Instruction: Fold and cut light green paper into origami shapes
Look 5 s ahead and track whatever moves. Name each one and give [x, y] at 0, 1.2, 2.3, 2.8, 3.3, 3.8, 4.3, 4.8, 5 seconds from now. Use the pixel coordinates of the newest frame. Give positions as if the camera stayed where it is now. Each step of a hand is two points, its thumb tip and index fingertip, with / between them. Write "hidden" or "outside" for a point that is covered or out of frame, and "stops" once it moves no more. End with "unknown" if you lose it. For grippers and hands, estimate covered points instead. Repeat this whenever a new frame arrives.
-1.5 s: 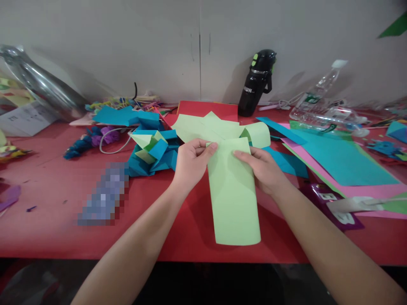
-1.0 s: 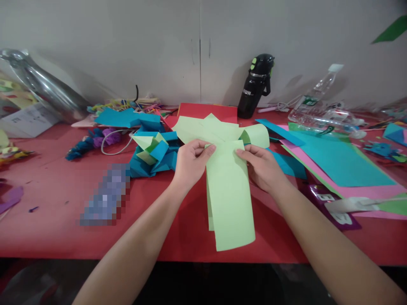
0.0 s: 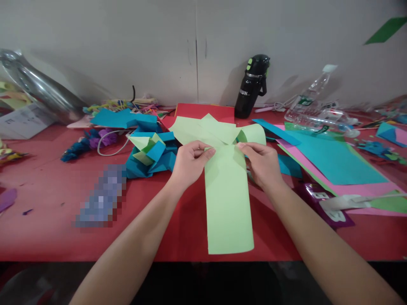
folded light green paper sheet: [228, 198] [215, 176] [194, 145] [207, 136] [219, 174] [233, 208] [217, 191] [210, 171] [209, 171]
left hand: [218, 150]/[212, 154] [196, 136]/[192, 140] [161, 118]/[157, 123] [172, 127]/[168, 126] unknown
right hand: [239, 144]/[238, 146] [225, 158]/[233, 170] [223, 162]/[234, 173] [246, 142]/[245, 147] [242, 154]/[242, 157] [223, 178]/[225, 184] [226, 171]/[229, 178] [249, 144]/[245, 150] [233, 158]/[234, 166]

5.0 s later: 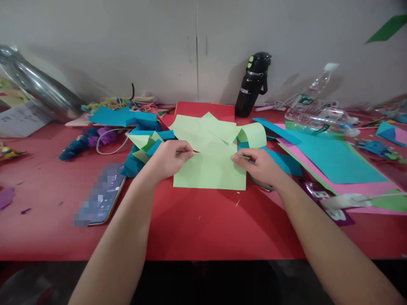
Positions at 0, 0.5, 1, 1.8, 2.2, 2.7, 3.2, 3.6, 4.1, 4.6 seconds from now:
folded light green paper sheet: [210, 170] [214, 176] [217, 164] [212, 154] [221, 179] [210, 179] [210, 168] [216, 167] [223, 173] [221, 178]
left hand: [193, 154]/[193, 159] [206, 157]/[210, 162] [190, 149]/[190, 152] [197, 140]/[194, 136] [217, 153]/[210, 141] [212, 154]/[214, 151] [212, 151]/[205, 134] [216, 158]/[210, 134] [217, 166]/[218, 154] [219, 162]/[216, 157]
right hand: [234, 158]/[235, 165] [233, 155]/[233, 162] [243, 147]/[239, 149] [237, 159]/[237, 156] [226, 162]/[221, 165] [230, 158]/[223, 153] [235, 160]/[221, 152] [226, 159]/[221, 149] [227, 156]/[229, 149] [225, 167]/[225, 168]

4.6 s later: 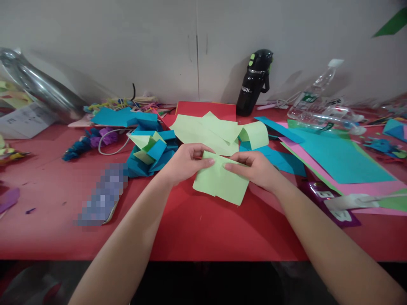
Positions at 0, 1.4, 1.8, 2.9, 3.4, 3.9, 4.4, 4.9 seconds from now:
folded light green paper sheet: [222, 178] [223, 178] [224, 176] [225, 172] [227, 166] stops
left hand: [220, 162]/[217, 156] [219, 162]/[220, 158] [217, 150]/[211, 156] [208, 155]/[207, 155] [209, 154]/[210, 139] [208, 154]/[206, 155] [204, 153]/[207, 157] [199, 152]/[206, 148]
right hand: [226, 166]/[226, 168] [225, 165]/[228, 170] [226, 162]/[229, 166] [231, 164]/[231, 168] [235, 161]/[232, 164] stops

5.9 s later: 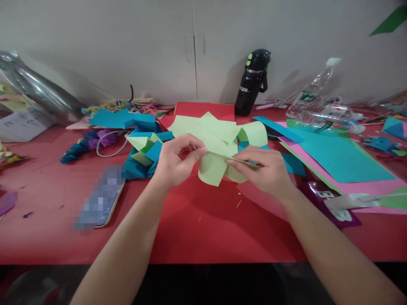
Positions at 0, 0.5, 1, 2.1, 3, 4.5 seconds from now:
folded light green paper sheet: [223, 167] [222, 157] [224, 172] [227, 150] [227, 163] [230, 161]
left hand: [208, 149]/[205, 153] [213, 148]/[207, 146] [215, 165]/[216, 167] [215, 156]/[211, 152] [205, 154]/[211, 153] [225, 152]/[224, 148]
right hand: [231, 163]/[233, 166] [233, 155]/[236, 140] [233, 160]/[232, 149] [234, 152]/[231, 146] [239, 158]/[236, 155] [226, 157]/[228, 150]

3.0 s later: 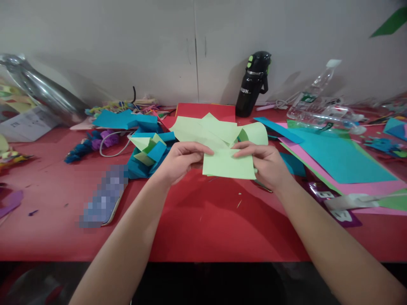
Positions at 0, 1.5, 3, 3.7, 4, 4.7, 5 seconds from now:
left hand: [206, 154]/[212, 153] [226, 152]/[225, 148] [217, 153]/[216, 148] [215, 156]/[216, 153] [216, 155]/[217, 149] [220, 155]/[221, 147] [214, 148]/[213, 145]
right hand: [240, 158]/[236, 156] [227, 157]/[229, 151] [225, 162]/[228, 156] [226, 164]/[228, 153] [231, 158]/[239, 145] [237, 150]/[236, 145] [253, 138]/[235, 138]

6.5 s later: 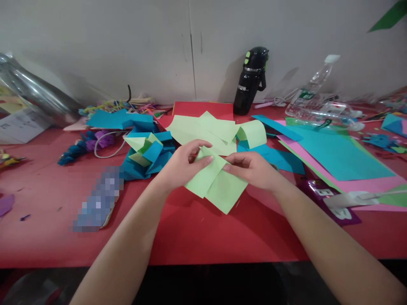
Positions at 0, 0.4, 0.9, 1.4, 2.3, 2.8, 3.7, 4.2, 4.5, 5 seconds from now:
folded light green paper sheet: [216, 180] [218, 179] [219, 178] [219, 175] [219, 167] [224, 156] [212, 161] [221, 161] [222, 163] [226, 158]
left hand: [213, 157]/[212, 151] [215, 159]/[210, 155] [217, 161]/[210, 156] [214, 150]/[210, 158] [209, 151]/[205, 156] [204, 148]/[200, 154] [209, 153]/[205, 156] [215, 145]/[221, 151] [216, 146]/[219, 153] [221, 153]/[220, 151]
right hand: [223, 167]/[220, 169] [222, 167]/[221, 171] [223, 163]/[223, 169] [224, 160]/[224, 166] [230, 153]/[231, 162] [238, 147]/[234, 151] [234, 154]/[227, 148] [220, 168]/[208, 149] [226, 157]/[226, 133] [226, 156]/[228, 155]

